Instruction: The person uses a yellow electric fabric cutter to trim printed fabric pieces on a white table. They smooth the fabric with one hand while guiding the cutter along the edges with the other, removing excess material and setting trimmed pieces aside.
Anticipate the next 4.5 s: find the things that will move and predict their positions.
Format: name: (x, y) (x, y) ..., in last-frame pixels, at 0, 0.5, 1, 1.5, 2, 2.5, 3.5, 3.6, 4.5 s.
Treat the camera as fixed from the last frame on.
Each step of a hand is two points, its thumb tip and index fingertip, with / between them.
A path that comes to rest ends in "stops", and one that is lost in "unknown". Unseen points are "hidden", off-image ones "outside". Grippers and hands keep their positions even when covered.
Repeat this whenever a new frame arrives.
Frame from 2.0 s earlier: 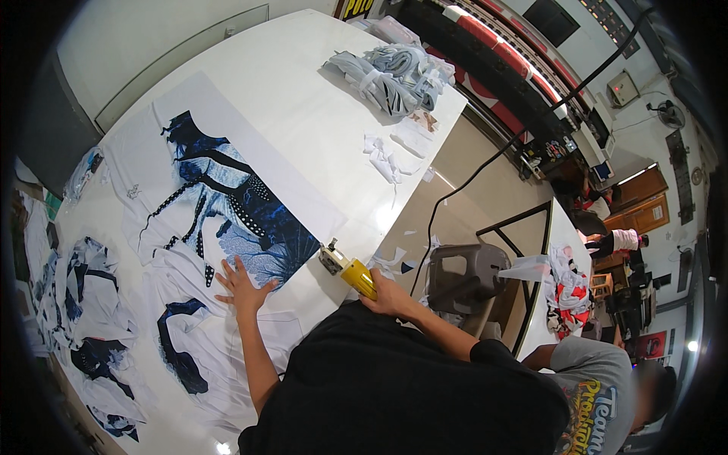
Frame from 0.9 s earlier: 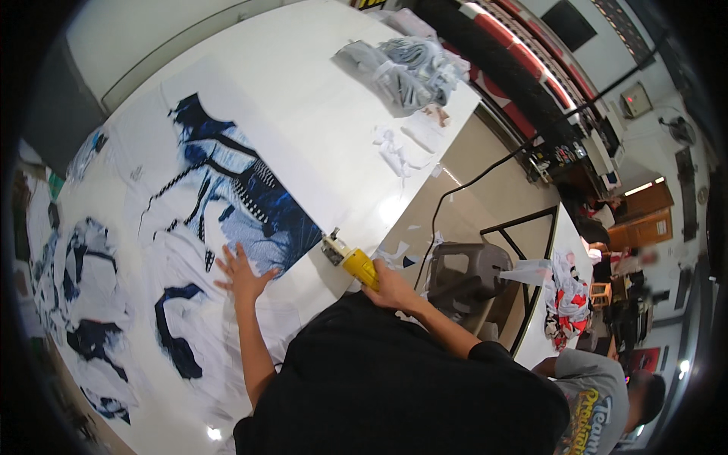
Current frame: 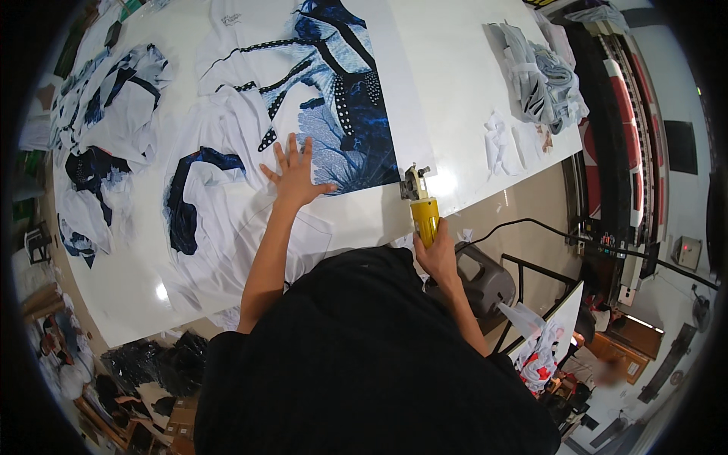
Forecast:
yellow electric fabric cutter: (423, 212) (420, 209) (418, 185) (413, 151) (406, 112) (398, 74) (384, 23) (388, 31) (387, 41)
white fabric with blue printed shirt panel: (316, 71) (316, 71) (316, 71) (316, 71) (316, 71) (316, 71) (309, 65) (301, 71) hidden
right hand: (418, 234)/(434, 226) (415, 231)/(431, 224) (413, 210)/(431, 198) (409, 174)/(427, 164) (403, 134)/(420, 125) (394, 95)/(412, 86) (384, 41)/(400, 33) (393, 48)/(405, 39) (400, 59)/(406, 45)

